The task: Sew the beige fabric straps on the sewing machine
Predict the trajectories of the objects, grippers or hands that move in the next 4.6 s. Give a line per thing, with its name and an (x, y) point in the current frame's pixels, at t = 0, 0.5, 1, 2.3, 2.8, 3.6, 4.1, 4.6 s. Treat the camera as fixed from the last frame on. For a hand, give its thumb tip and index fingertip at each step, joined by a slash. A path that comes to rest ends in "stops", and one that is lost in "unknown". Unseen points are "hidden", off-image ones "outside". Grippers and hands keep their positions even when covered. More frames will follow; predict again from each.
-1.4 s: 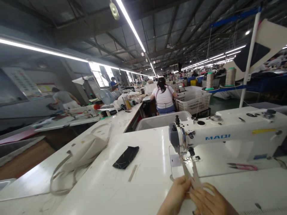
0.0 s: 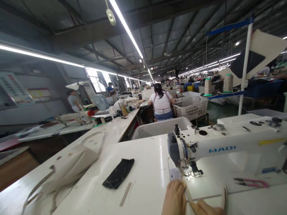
beige fabric strap: (189, 196) (191, 201) (194, 206) hidden hidden (197, 214) (198, 213) outside
beige fabric strap: hidden hidden (223, 209) hidden hidden outside outside outside

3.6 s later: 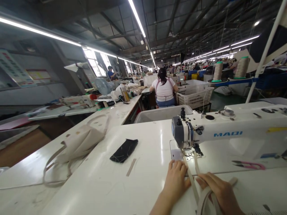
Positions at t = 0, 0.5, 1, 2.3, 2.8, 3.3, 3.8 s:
beige fabric strap: (193, 184) (193, 183) (194, 186) (194, 183) (196, 179) (195, 176) (193, 175)
beige fabric strap: (205, 194) (207, 193) (211, 195) (209, 193) (207, 193) (206, 202) (201, 201)
left hand: (191, 177)/(190, 170) (191, 176)/(189, 171) (189, 176)/(190, 170) (189, 177)/(190, 171) (189, 178)/(190, 171) (190, 172)/(191, 165) (188, 169)/(192, 163)
right hand: (201, 182)/(198, 177) (201, 181)/(200, 177) (203, 181)/(201, 179) (210, 182)/(201, 173) (204, 180)/(201, 177) (202, 187)/(197, 185) (197, 181)/(193, 180)

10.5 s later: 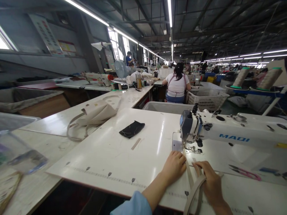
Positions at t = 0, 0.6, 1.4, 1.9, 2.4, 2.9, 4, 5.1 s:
beige fabric strap: (190, 176) (188, 163) (187, 160) (185, 158) (183, 159) (182, 157) (181, 159) (188, 169)
beige fabric strap: (198, 184) (194, 183) (189, 174) (185, 172) (188, 174) hidden (193, 161) (191, 181)
left hand: (186, 164)/(186, 163) (185, 165)/(185, 165) (181, 157)/(186, 152) (180, 156)/(184, 151) (179, 158)/(185, 154) (180, 161)/(184, 155) (179, 159)/(183, 156) (186, 164)/(187, 160)
right hand: (196, 168)/(194, 166) (193, 167)/(191, 164) (189, 160)/(184, 154) (188, 157)/(182, 153) (183, 164)/(182, 165) unknown

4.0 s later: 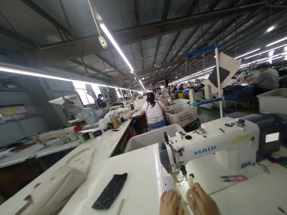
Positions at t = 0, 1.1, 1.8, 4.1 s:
beige fabric strap: (183, 204) outside outside outside
beige fabric strap: (195, 200) outside outside outside
left hand: (181, 206)/(184, 198) (190, 209)/(189, 203) (194, 212)/(189, 203) (191, 210)/(189, 203)
right hand: (190, 196)/(188, 197) (195, 204)/(193, 200) (198, 203)/(193, 195) outside

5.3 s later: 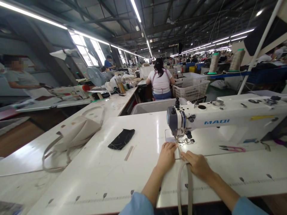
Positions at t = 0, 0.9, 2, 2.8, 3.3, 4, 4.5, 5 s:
beige fabric strap: (182, 155) (181, 157) (179, 155) (179, 158) (186, 164) (186, 168) stops
beige fabric strap: (183, 166) (180, 166) (185, 168) (186, 171) (187, 172) hidden hidden (190, 171)
left hand: (173, 153)/(180, 147) (174, 153)/(179, 148) (179, 160)/(178, 157) (179, 160)/(178, 157) (181, 159)/(180, 154) (184, 166)/(180, 160) (186, 170)/(181, 159) (185, 162)/(182, 155)
right hand: (184, 158)/(180, 154) (180, 157)/(178, 155) (181, 162)/(178, 160) (182, 163)/(178, 161) (183, 162)/(180, 161) (191, 165)/(185, 157) unknown

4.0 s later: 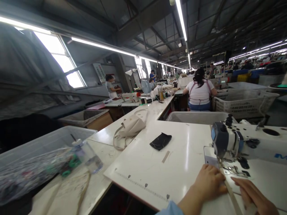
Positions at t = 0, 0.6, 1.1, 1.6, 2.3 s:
beige fabric strap: hidden hidden (241, 201) (242, 205) (241, 207)
left hand: (230, 192)/(224, 181) (233, 198)/(225, 182) (231, 186)/(227, 177) (231, 183)/(226, 175) (231, 183)/(226, 175)

